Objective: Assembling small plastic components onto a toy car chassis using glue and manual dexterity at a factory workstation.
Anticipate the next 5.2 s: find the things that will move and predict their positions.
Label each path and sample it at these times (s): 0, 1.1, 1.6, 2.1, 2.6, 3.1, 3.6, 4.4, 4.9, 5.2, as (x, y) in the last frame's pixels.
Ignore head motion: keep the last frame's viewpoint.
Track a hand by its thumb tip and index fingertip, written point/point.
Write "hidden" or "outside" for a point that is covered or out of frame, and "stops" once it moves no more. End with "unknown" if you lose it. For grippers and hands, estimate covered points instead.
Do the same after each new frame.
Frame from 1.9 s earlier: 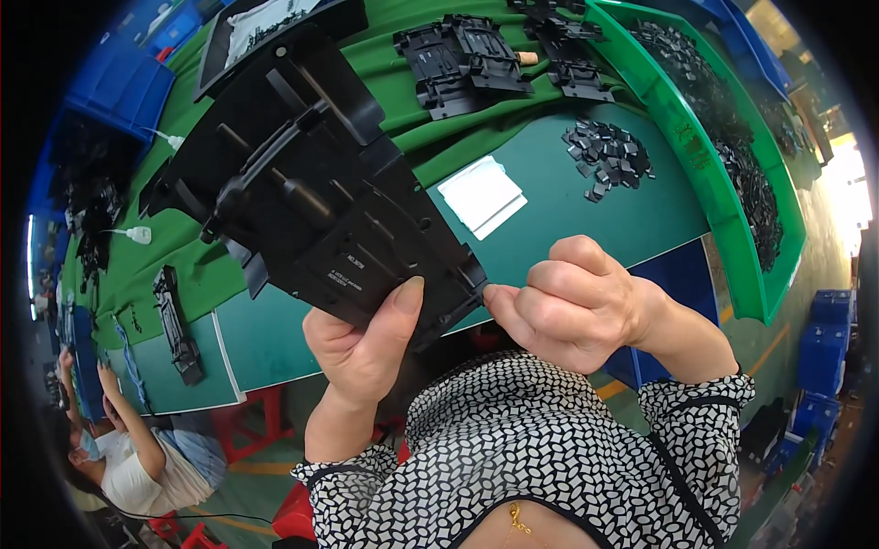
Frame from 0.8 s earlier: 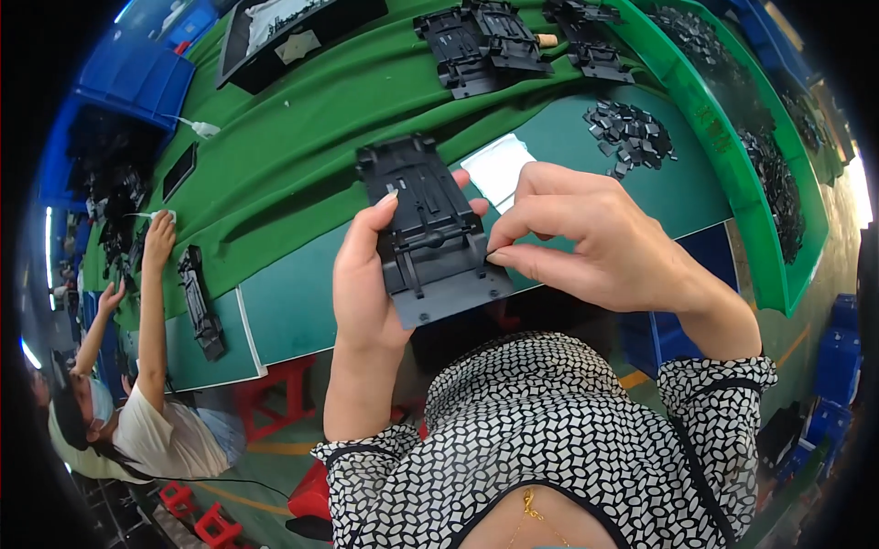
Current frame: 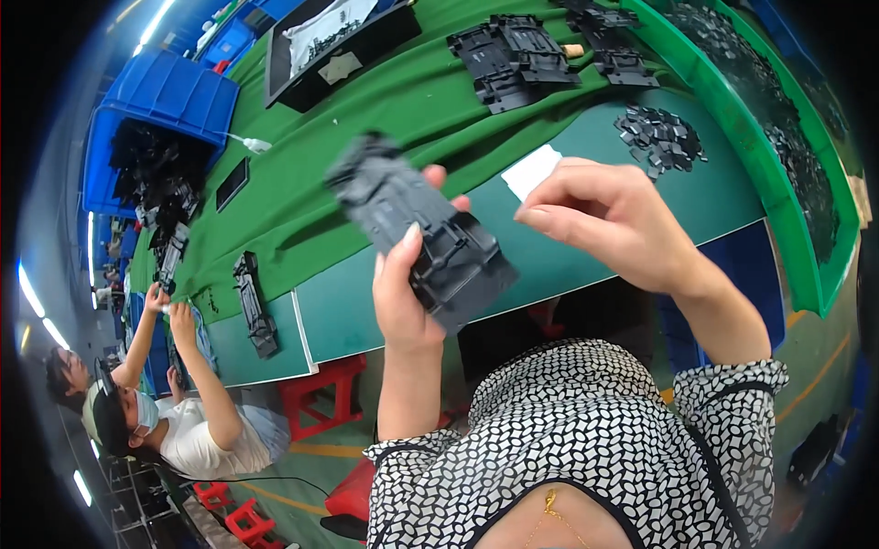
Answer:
black toy car chassis: (419, 231) (447, 313) (452, 319) (440, 250) (429, 209) (453, 192) (448, 186) (445, 190) (455, 188) (447, 196)
small black plastic flap: (492, 251) (540, 251) (545, 255) (523, 261) (485, 238) hidden hidden hidden hidden hidden
small black plastic flap: hidden hidden hidden hidden (651, 179) hidden hidden (641, 214) (637, 207) (635, 204)
left hand: (411, 234)/(412, 185) (510, 296)/(466, 241) (518, 297)/(478, 241) (420, 245)/(453, 212) (370, 193)/(434, 167) (396, 175)/(459, 161) (392, 171)/(453, 160) (391, 174)/(454, 166) (399, 175)/(469, 163) (396, 180)/(465, 166)
right hand: (538, 224)/(536, 223) (546, 257)/(555, 269) (551, 259)/(561, 271) (606, 230)/(609, 229) (671, 185)/(663, 173) (682, 179)/(671, 170) (674, 153)/(668, 144) (643, 201)/(642, 190) (646, 206)/(641, 197) (648, 208)/(641, 203)

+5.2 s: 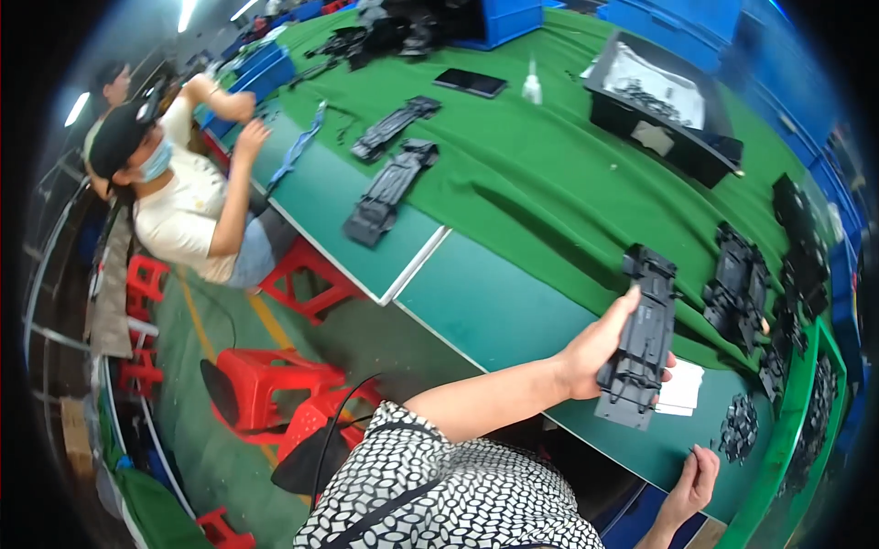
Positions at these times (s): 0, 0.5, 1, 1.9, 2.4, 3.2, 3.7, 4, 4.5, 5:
small black plastic flap: (691, 450) (690, 452) (689, 450) (686, 448) (698, 443) (702, 405) (685, 380) (682, 379) (692, 377) (684, 381)
right hand: (693, 460)/(695, 454) (692, 460)/(695, 455) (690, 460)/(694, 455) (688, 458)/(693, 453) (703, 450)/(702, 447) (709, 414)/(713, 408) (695, 391)/(697, 382) (694, 397)/(696, 386) (700, 388)/(703, 383) (690, 391)/(692, 388)

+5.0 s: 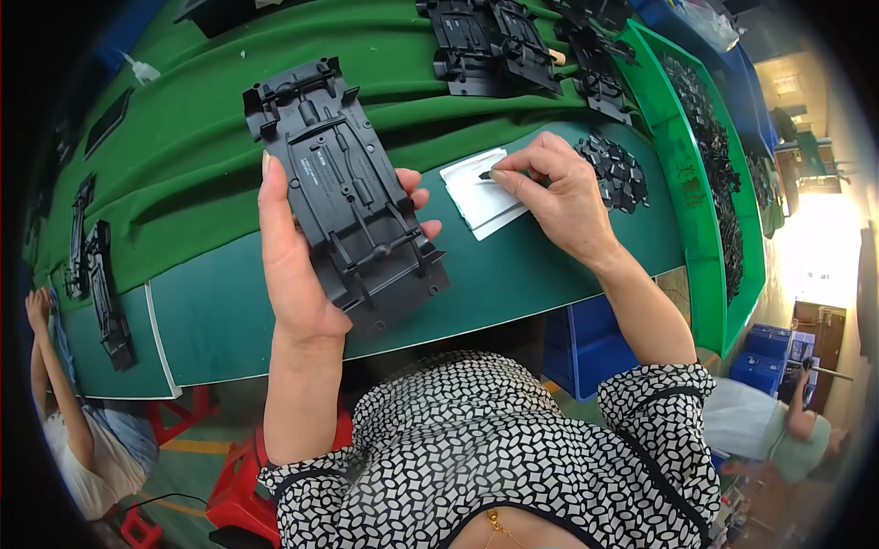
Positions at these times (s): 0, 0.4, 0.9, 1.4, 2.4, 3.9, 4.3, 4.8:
black toy car chassis: (343, 191) (340, 189) (338, 188) (341, 186) (341, 176) (347, 168) stops
small black plastic flap: (434, 255) (430, 255) (427, 254) (431, 250) (415, 252) (406, 253) (405, 256) (398, 261)
small black plastic flap: (486, 176) (484, 176) (484, 172) (501, 158) (380, 298) (390, 309) stops
left hand: (267, 167)/(381, 147) (265, 168)/(378, 149) (261, 167)/(373, 149) (255, 164)/(380, 145) (267, 157)/(380, 146) (258, 174)/(393, 136) (260, 178)/(397, 135) (271, 176)/(401, 158)
right hand: (503, 180)/(503, 175) (504, 179)/(504, 177) (502, 179)/(504, 176) (520, 163)/(521, 158) (418, 298)/(389, 293) (418, 311)/(402, 310) (420, 311)/(403, 308) (422, 305)/(394, 307)

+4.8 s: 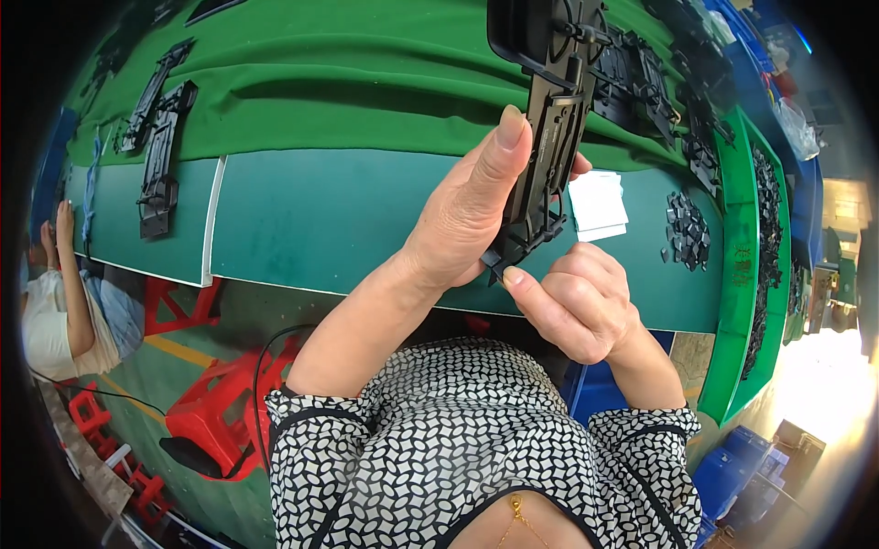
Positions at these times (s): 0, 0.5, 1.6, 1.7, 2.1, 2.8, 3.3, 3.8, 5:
black toy car chassis: (549, 137) (542, 135) (551, 131) (551, 130) (549, 128) (545, 129) (495, 131) (508, 128) (485, 149)
small black plastic flap: (500, 269) (498, 268) (498, 269) (499, 268) (498, 268) (495, 266) (506, 219) (521, 165) (509, 217)
left hand: (507, 105)/(573, 149) (495, 101)/(571, 140) (497, 108)/(579, 139) (496, 106)/(579, 138) (491, 104)/(576, 135) (492, 107)/(572, 136) (430, 84)/(528, 105) (446, 59)/(527, 117) (439, 87)/(552, 135)
right hand: (526, 281)/(515, 272) (530, 292)/(512, 267) (529, 299)/(514, 266) (530, 297)/(515, 264) (529, 295)/(512, 263) (526, 291)/(512, 261) (558, 254)/(577, 223) (598, 199)/(599, 179) (545, 215)/(547, 200)

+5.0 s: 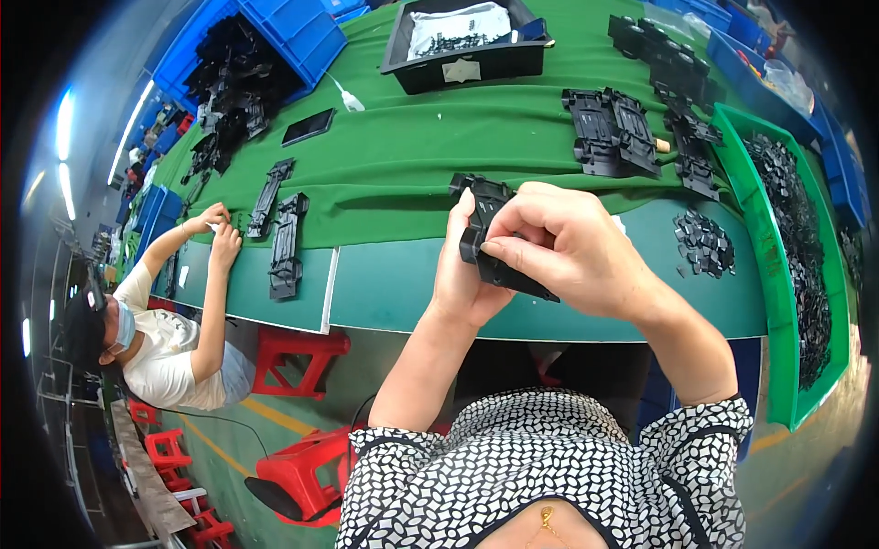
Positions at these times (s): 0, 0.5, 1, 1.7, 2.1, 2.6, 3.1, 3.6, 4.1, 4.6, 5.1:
small black plastic flap: (482, 250) (492, 250) (491, 274) (495, 288) (497, 290) (496, 290) (500, 286) (498, 291) (493, 277) (488, 263) (488, 261)
left hand: (455, 192)/(523, 202) (453, 193)/(514, 203) (438, 195)/(504, 199) (447, 195)/(510, 196) (451, 194)/(511, 199) (455, 193)/(511, 198) (460, 191)/(514, 197) (461, 191)/(516, 199) (458, 190)/(514, 200) (451, 191)/(503, 199) (459, 193)/(510, 205)
right hand: (499, 244)/(503, 237) (508, 243)/(510, 241) (510, 276)/(512, 265) (510, 290)/(508, 278) stops

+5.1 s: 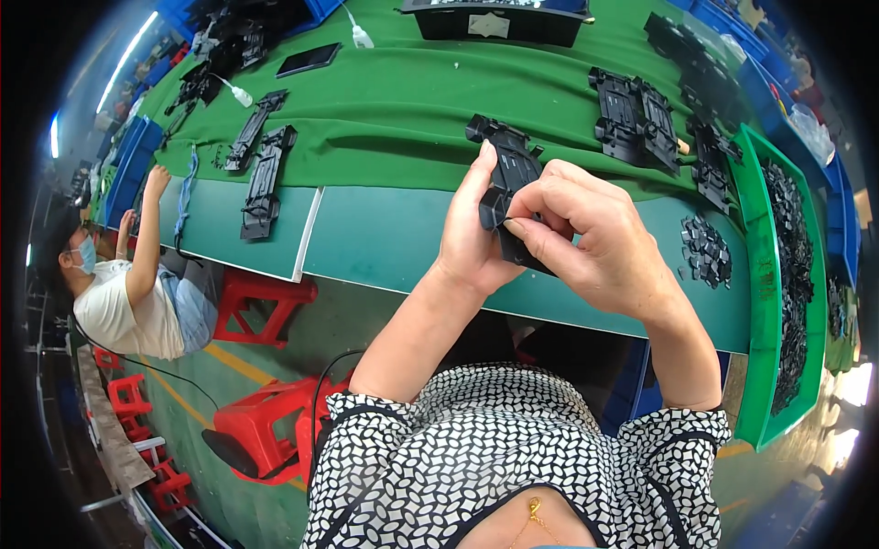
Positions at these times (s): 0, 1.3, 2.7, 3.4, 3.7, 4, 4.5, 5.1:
black toy car chassis: (511, 184) (497, 181) (483, 168) (494, 164) (503, 168) (505, 160) (519, 134) (563, 154)
small black plastic flap: hidden hidden (526, 192) (535, 186) (549, 194) (561, 192) hidden hidden
small black plastic flap: (504, 225) (487, 214) (443, 188) (454, 179) (468, 184) (504, 223) (579, 249) (573, 267)
left hand: (475, 145)/(534, 168) (461, 146)/(522, 159) (443, 144)/(502, 134) (451, 139)/(514, 135) (461, 137)/(526, 135) (462, 131)/(537, 137) (555, 202)/(554, 124) (598, 257)/(585, 156)
right hand: (531, 231)/(530, 220) (517, 219)/(517, 210) (592, 269)/(581, 264) (583, 285)/(572, 282) (585, 286)/(580, 277) (584, 293)/(582, 285) (584, 303)/(584, 294) (583, 267)/(569, 281)

